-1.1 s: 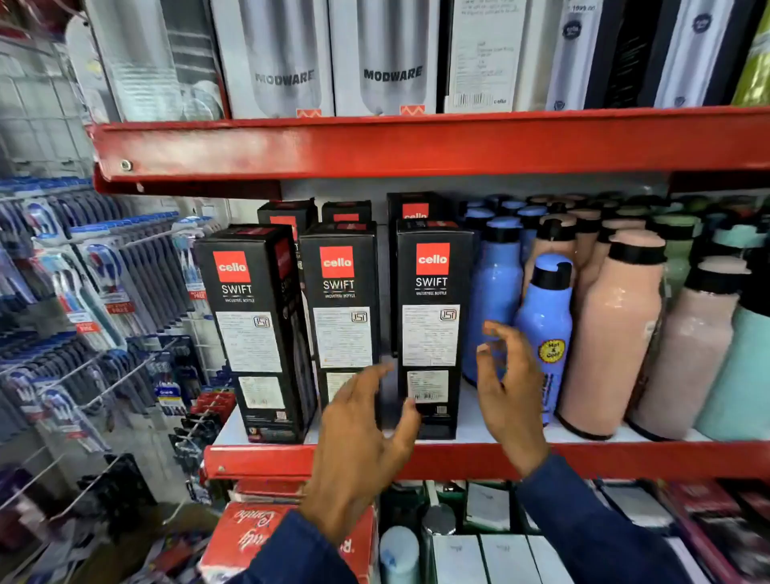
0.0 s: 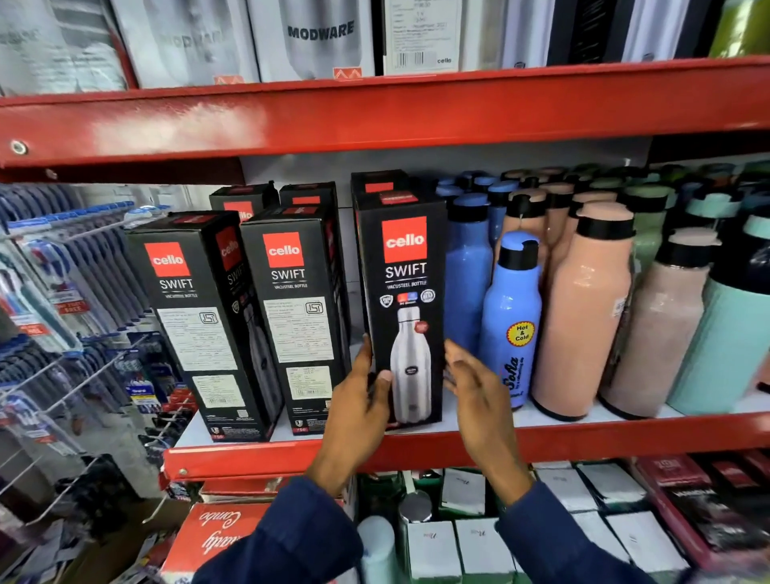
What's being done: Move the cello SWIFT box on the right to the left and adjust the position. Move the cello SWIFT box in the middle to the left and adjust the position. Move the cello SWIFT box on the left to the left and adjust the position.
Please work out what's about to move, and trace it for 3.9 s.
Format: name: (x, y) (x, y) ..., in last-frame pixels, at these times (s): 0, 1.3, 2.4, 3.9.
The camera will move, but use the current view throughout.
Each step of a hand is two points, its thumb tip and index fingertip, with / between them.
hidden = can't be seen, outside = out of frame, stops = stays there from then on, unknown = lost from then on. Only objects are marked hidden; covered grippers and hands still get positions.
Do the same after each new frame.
black cello SWIFT bottle box: (301, 323) (282, 319) (310, 324) (308, 322)
left hand: (386, 371)/(370, 332) (322, 376)/(276, 342) (288, 377)/(284, 335) (181, 384)/(200, 330)
right hand: (454, 360)/(435, 335) (349, 375)/(337, 331) (339, 384)/(348, 344) (225, 384)/(239, 355)

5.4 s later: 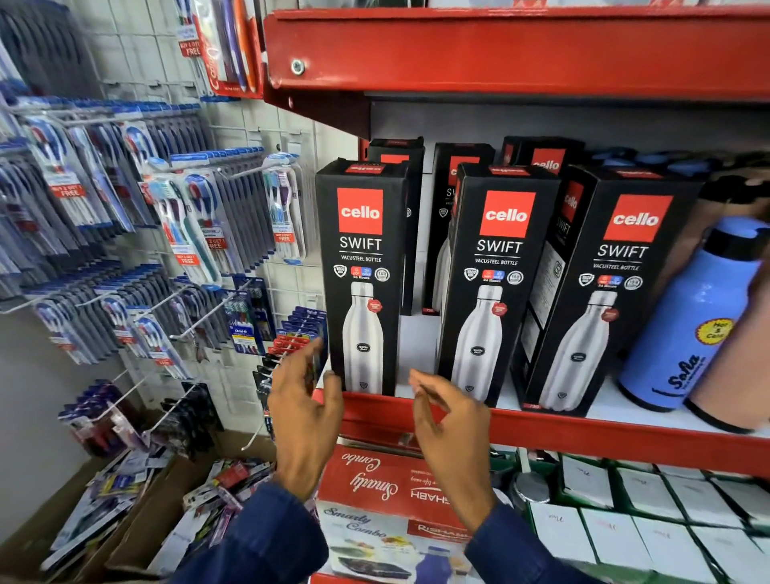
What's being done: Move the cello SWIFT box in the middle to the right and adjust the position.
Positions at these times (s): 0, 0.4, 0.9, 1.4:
left hand: (325, 374)/(320, 338) (434, 397)/(425, 358) (452, 395)/(436, 352) (468, 402)/(469, 375)
right hand: (414, 393)/(411, 366) (504, 411)/(516, 379) (504, 411)/(508, 365) (565, 421)/(557, 399)

